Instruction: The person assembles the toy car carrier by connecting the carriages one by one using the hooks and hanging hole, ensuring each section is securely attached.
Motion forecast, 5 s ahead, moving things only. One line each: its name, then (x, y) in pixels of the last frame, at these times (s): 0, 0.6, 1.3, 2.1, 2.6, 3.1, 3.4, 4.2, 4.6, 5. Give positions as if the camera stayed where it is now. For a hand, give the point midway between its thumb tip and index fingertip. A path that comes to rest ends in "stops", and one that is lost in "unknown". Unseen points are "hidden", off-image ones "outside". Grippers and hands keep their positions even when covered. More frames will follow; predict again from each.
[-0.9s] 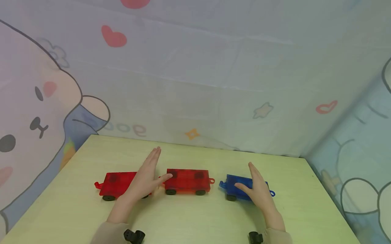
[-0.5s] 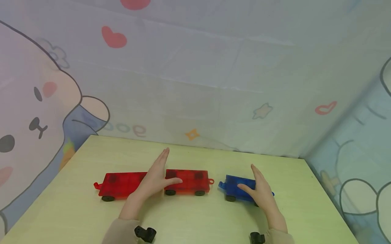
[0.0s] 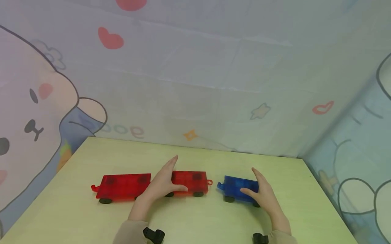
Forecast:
left hand: (183, 168) (187, 173) (187, 176) (187, 176) (189, 177) (190, 177) (190, 178) (190, 179) (190, 179) (188, 176)

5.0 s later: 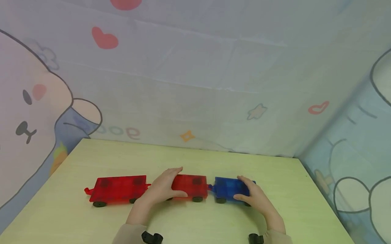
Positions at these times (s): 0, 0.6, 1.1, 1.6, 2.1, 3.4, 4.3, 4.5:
red toy carriage: (119, 190) (119, 190) (119, 190) (119, 190) (119, 190) (125, 187) stops
left hand: (184, 177) (164, 162) (145, 170) (141, 180) (138, 185) (143, 179) stops
right hand: (231, 181) (217, 174) (193, 176) (191, 180) (192, 180) unknown

